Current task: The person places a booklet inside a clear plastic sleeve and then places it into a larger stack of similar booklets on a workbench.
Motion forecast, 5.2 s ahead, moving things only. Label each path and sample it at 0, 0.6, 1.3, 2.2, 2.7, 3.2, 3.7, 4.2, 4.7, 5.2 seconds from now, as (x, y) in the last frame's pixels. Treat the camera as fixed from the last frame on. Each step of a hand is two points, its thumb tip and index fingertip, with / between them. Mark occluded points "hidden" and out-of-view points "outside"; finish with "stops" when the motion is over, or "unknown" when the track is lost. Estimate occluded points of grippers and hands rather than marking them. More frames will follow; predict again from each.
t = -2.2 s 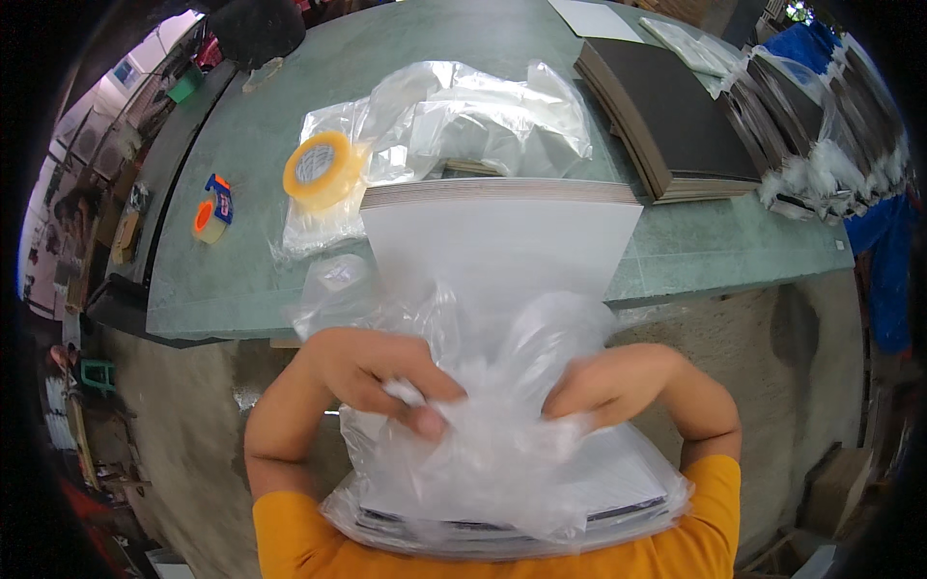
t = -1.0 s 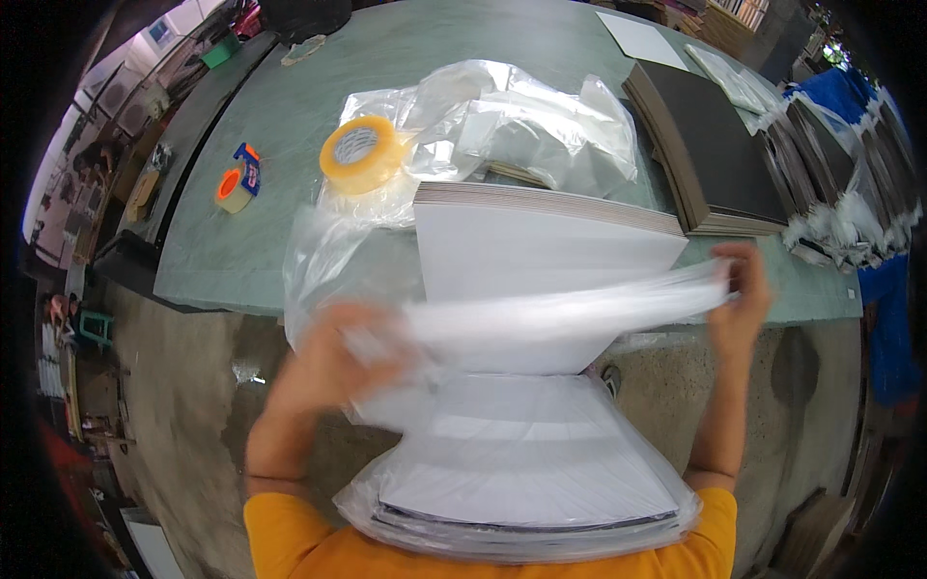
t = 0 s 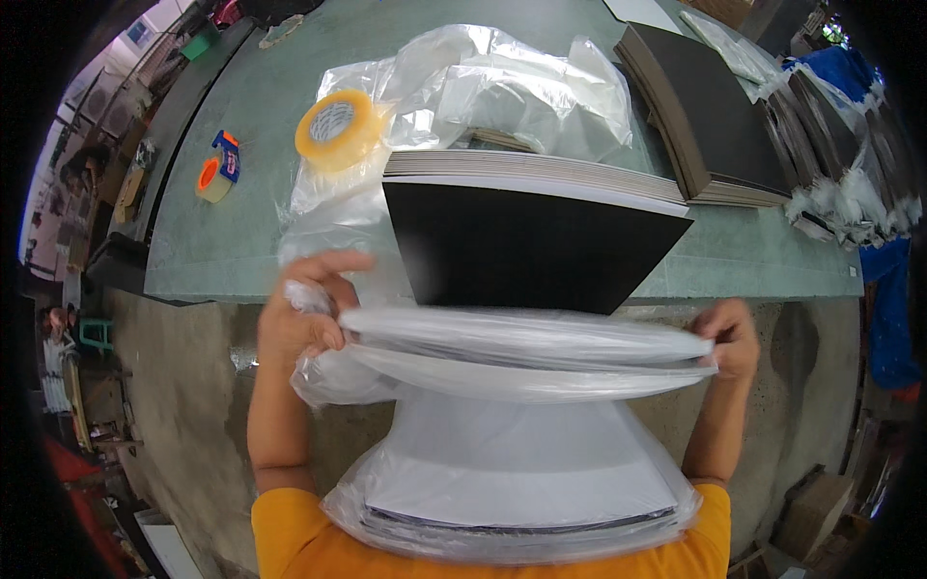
black and white booklet: (524, 355) (519, 456) stops
black and white booklet: (529, 246) (529, 246) (529, 246) (529, 246) (529, 246) (529, 246) (529, 246) (529, 246) (529, 246) (529, 270)
clear plastic sleeve: (524, 350) (519, 460) stops
clear plastic sleeve: hidden (369, 366) (529, 309) (510, 344) (552, 336) (583, 313) (552, 362) (494, 377) (510, 334) (529, 251)
clear plastic sleeve: (336, 355) (349, 325) (432, 282) (365, 313) (385, 325) (374, 332) (380, 276) (340, 262) (362, 296) (390, 300)
left hand: (351, 334)/(368, 283) (420, 379)/(430, 361) (393, 153)/(439, 194) (476, 302)/(456, 304) (572, 353)/(559, 346) (555, 421)/(555, 390) (522, 322)/(513, 333) (400, 322)/(403, 312) (416, 391)/(405, 369) (348, 241)/(383, 169)
right hand: (699, 361)/(695, 334) (629, 364)/(618, 348) (550, 352)/(547, 348) (590, 321)/(592, 318) (588, 320)/(583, 326) (631, 384)/(632, 327) (660, 405)/(635, 409) (599, 515)/(624, 480) (630, 341)/(627, 312) (701, 269)/(688, 199)

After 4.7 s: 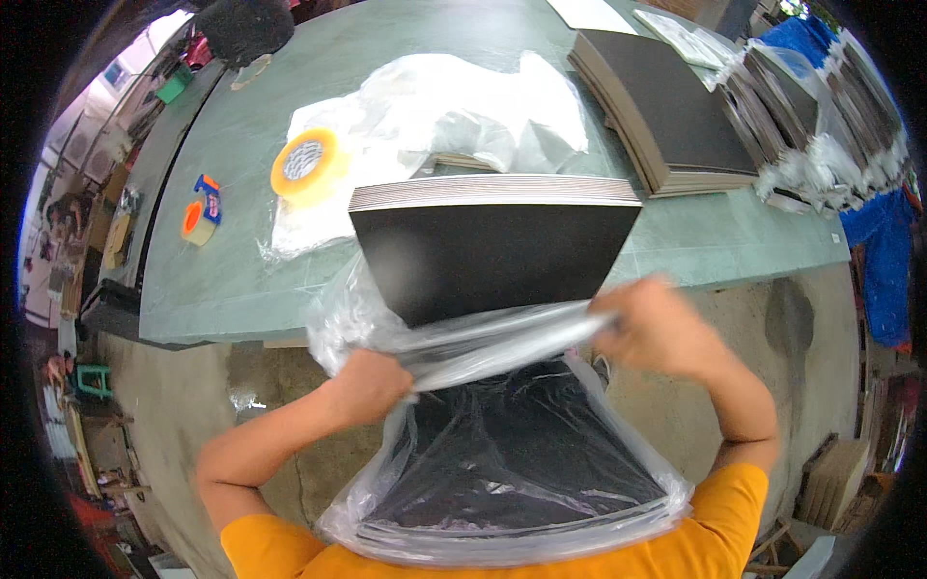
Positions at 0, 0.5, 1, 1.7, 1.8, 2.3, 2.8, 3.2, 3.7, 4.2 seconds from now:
black and white booklet: (492, 272) (498, 281) (505, 366) (495, 378) (506, 433) (514, 452) stops
clear plastic sleeve: (492, 345) (496, 263) (504, 360) (493, 381) (505, 436) (514, 459) stops
clear plastic sleeve: (350, 318) (373, 318) (370, 319) (355, 343) (369, 356) (494, 332) (484, 311) (481, 312) (485, 332) (504, 296)
left hand: (407, 406)/(395, 386) (332, 266)/(358, 198) (347, 368)/(369, 342) (349, 372)/(375, 370) (437, 481)/(460, 482) (554, 323)/(560, 296) (456, 259)/(457, 242) (442, 260)/(434, 255) (450, 267)/(440, 261) (475, 300)/(460, 277)
right hand: (607, 341)/(602, 314) (670, 264)/(646, 197) (661, 346)/(645, 329) (682, 334)/(642, 348) (640, 452)/(580, 460) (491, 367)/(485, 335) (529, 384)/(507, 342) (521, 365)/(511, 322) (546, 352)/(538, 326) (628, 237)/(579, 207)

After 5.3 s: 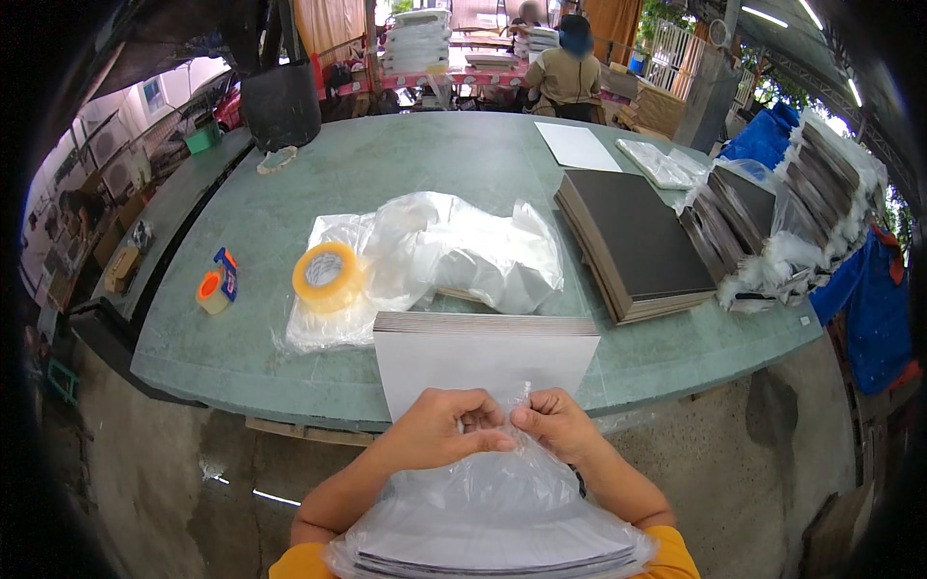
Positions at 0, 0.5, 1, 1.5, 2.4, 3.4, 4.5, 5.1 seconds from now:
black and white booklet: (485, 384) (485, 384) (485, 384) (485, 384) (485, 384) (484, 413) (486, 515) (484, 504)
clear plastic sleeve: (492, 463) (500, 448) (454, 395) (484, 423) (507, 418) (497, 395) (486, 515) (484, 504)
left hand: (508, 428)/(492, 427) (455, 405)/(440, 411) (406, 370)/(393, 352) (480, 405)/(484, 408) (409, 465)/(408, 460) (364, 386)/(380, 349) (450, 488)/(457, 483) (426, 527)/(472, 516)
right hand: (520, 416)/(511, 420) (526, 415)/(512, 416) (533, 425)/(528, 424) (489, 482)/(484, 478) (572, 438)/(575, 423) (620, 399)/(616, 376) (540, 457)/(539, 465) (601, 494)/(554, 506)

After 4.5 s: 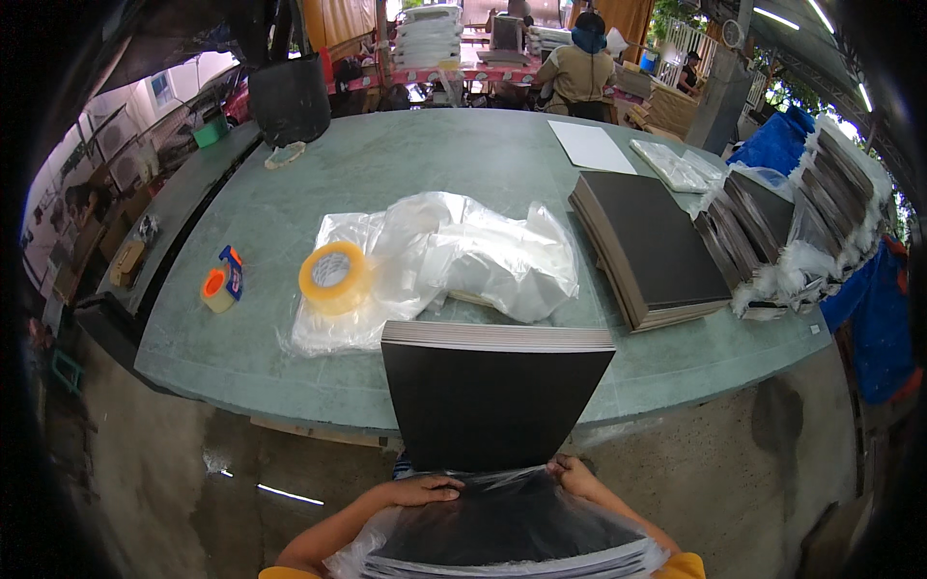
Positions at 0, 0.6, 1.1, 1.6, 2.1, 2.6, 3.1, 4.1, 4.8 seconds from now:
left hand: (458, 495)/(464, 489) (433, 542)/(481, 530) (470, 491)/(472, 480) (470, 487)/(471, 480) (467, 486)/(470, 480) (467, 486)/(468, 482) (435, 272)/(438, 269) (504, 223)/(502, 221) (484, 237)/(478, 238)
right hand: (549, 464)/(548, 471) (613, 511)/(564, 521) outside outside outside (600, 549)/(550, 562) outside unknown

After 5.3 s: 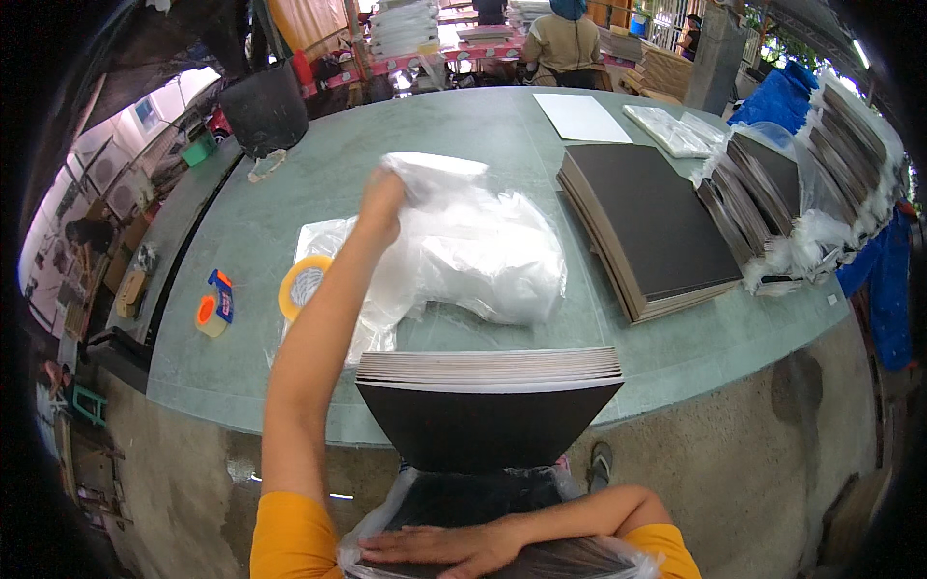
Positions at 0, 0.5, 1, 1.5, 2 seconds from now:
clear plastic sleeve: (435, 210) (323, 325) (435, 454) (421, 453) (424, 464)
left hand: (406, 175)/(421, 169) (348, 414)/(362, 389) (388, 417)/(408, 415) (391, 400)/(406, 406) (451, 471)/(448, 452)
right hand: outside/(374, 554) (457, 509)/(447, 491) (553, 405)/(522, 406) (474, 464)/(470, 454) (491, 460)/(489, 456)

